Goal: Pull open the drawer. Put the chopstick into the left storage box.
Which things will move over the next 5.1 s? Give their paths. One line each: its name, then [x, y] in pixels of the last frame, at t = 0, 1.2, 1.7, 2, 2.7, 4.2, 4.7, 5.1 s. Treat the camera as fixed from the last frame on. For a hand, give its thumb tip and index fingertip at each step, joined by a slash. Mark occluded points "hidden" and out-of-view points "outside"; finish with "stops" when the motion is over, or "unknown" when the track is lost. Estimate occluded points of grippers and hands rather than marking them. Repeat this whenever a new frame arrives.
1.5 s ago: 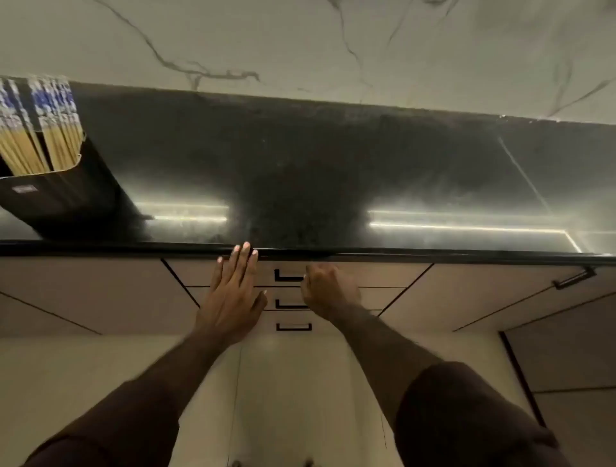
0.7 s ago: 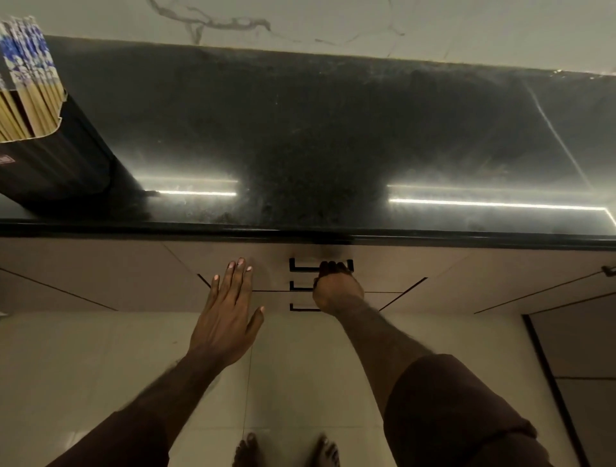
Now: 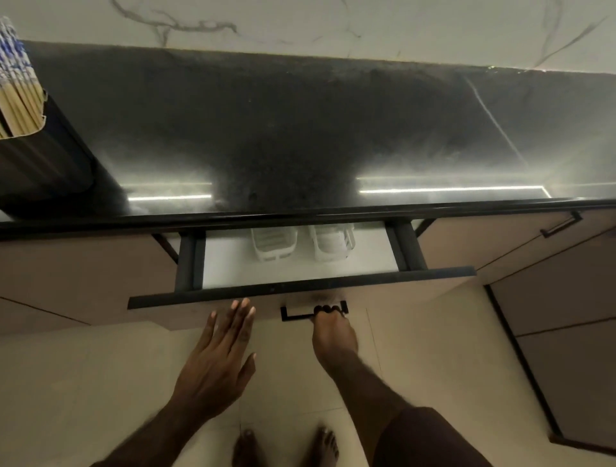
kitchen drawer with black handle: [301, 272] [306, 301] [316, 292] stops
left hand: [257, 351]/[248, 308] [272, 466]/[244, 406] [279, 463]/[245, 393] [237, 419]/[197, 345] outside outside outside outside
right hand: [313, 324]/[316, 314] [323, 436]/[329, 414] [315, 442]/[328, 445] [265, 390]/[271, 370] outside outside outside outside

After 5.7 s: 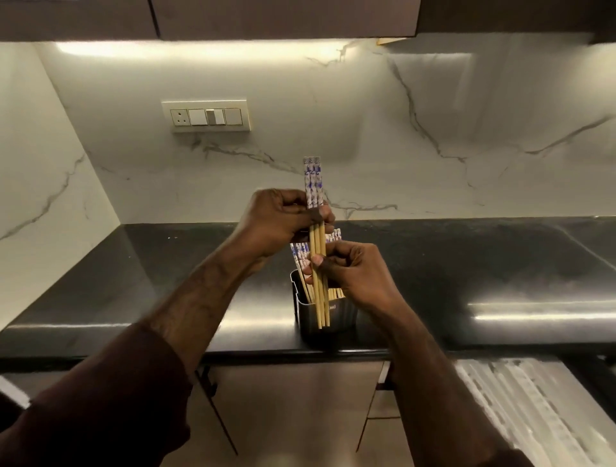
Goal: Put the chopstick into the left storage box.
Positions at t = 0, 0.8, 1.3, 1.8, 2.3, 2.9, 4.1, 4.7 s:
bunch of blue-patterned wooden chopsticks: [318, 241] [474, 342] [550, 434] [509, 443] [466, 430] [447, 424] [466, 431] [460, 412]
left hand: [326, 213]/[328, 206] [511, 310]/[501, 306] [579, 400]/[575, 406] [523, 408]/[517, 415] [488, 407]/[471, 396] [491, 428]/[474, 412] [493, 411]/[489, 416] [525, 366]/[528, 358]
right hand: [316, 259]/[309, 254] [565, 435]/[552, 433] outside [575, 463]/outside [505, 440]/[509, 445] [491, 443]/[493, 450] [515, 430]/[510, 423] [557, 381]/[550, 377]

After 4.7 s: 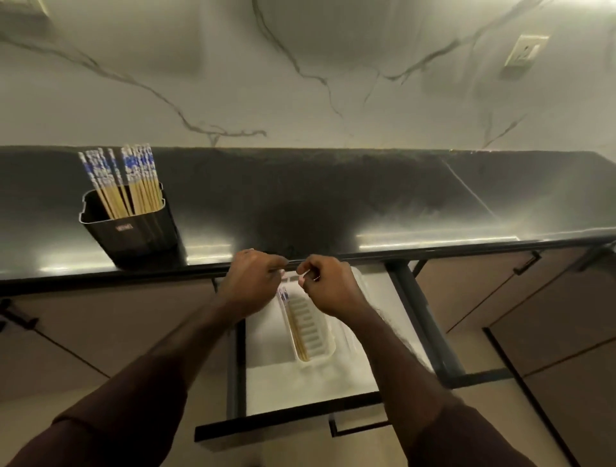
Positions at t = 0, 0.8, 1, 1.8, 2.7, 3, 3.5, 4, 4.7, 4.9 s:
bunch of blue-patterned wooden chopsticks: hidden hidden hidden [102, 191] [107, 189] [89, 168] outside outside [289, 209] [331, 230]
left hand: [280, 267]/[288, 261] [46, 180]/[55, 165] [45, 168]/[53, 154] [96, 164]/[94, 150] [109, 163]/[106, 152] [86, 133]/[83, 118] outside outside [304, 112]/[317, 92] [344, 152]/[357, 139]
right hand: [303, 278]/[298, 274] [76, 182]/[73, 174] [67, 173]/[63, 164] [101, 174]/[106, 170] [106, 177]/[115, 170] [89, 159]/[100, 156] [1, 114]/outside outside [286, 266]/[278, 254] [325, 277]/[319, 269]

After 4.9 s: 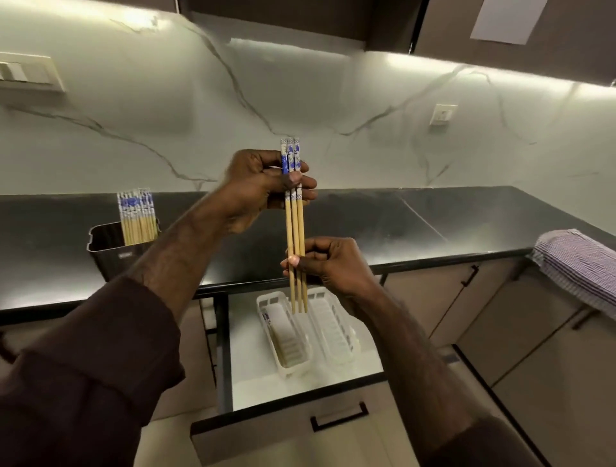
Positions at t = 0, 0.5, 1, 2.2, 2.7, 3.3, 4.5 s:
bunch of blue-patterned wooden chopsticks: [295, 226] [301, 262] [308, 323] [283, 338] [281, 343] [280, 344] hidden
left hand: [299, 178]/[306, 170] [299, 228]/[300, 228] [297, 302]/[297, 309] [283, 326]/[283, 327] [280, 316]/[270, 316] [287, 325]/[281, 327] [273, 290]/[274, 274]
right hand: [293, 259]/[289, 254] [301, 278]/[298, 277] [311, 331]/[311, 334] [288, 335]/[287, 340] [285, 335]/[284, 338] [283, 343]/[284, 342] [268, 291]/[273, 280]

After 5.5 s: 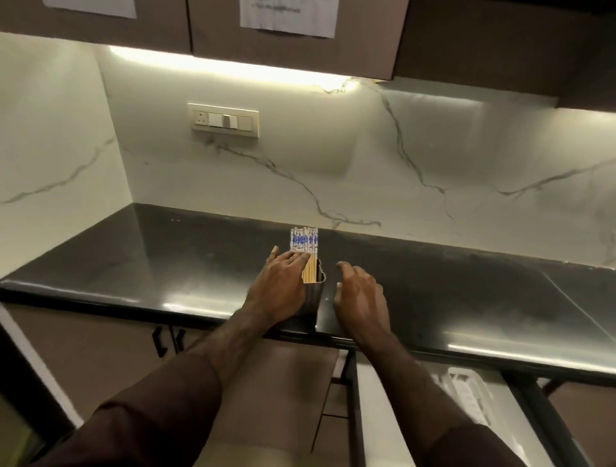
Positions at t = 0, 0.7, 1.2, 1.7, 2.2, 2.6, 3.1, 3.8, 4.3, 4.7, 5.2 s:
bunch of blue-patterned wooden chopsticks: hidden hidden hidden [293, 258] [293, 259] [292, 245] [292, 218] [272, 208] [258, 227] [302, 254] [490, 339]
left hand: [304, 275]/[309, 250] [282, 236]/[286, 219] [292, 223]/[298, 209] [297, 234]/[304, 227] [300, 235]/[301, 230] [300, 217]/[304, 212] [305, 186]/[308, 180] [285, 168]/[291, 153] [271, 184]/[276, 178] [321, 202]/[326, 200] [521, 277]/[525, 274]
right hand: [335, 284]/[338, 261] [294, 243]/[300, 229] [299, 229]/[300, 223] [299, 234]/[296, 231] [297, 237]/[300, 233] [294, 232]/[295, 230] [292, 209]/[291, 205] [270, 208]/[267, 205] [251, 230]/[252, 231] [291, 280]/[286, 274] [471, 378]/[462, 373]

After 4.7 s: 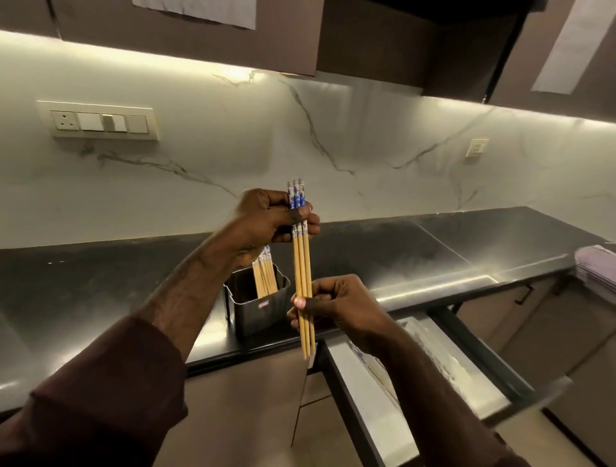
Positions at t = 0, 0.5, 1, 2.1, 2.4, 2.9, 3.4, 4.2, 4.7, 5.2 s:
bunch of blue-patterned wooden chopsticks: [302, 270] [472, 296] [549, 313] [458, 310] [449, 341] [431, 364] [398, 359] [391, 372] stops
left hand: [308, 213]/[310, 209] [484, 243]/[483, 240] [554, 263]/[550, 260] [441, 275]/[437, 274] [425, 313]/[424, 313] [414, 350]/[414, 350] [388, 349]/[388, 345] [384, 354]/[371, 349] [377, 340]/[363, 340] [384, 342]/[360, 338]
right hand: [298, 300]/[290, 296] [468, 330]/[456, 328] [548, 340]/[535, 338] [465, 322]/[459, 324] [460, 352]/[456, 356] [437, 369]/[437, 375] [401, 366]/[404, 368] [393, 372]/[392, 374] [397, 380]/[391, 371] [406, 390]/[401, 386]

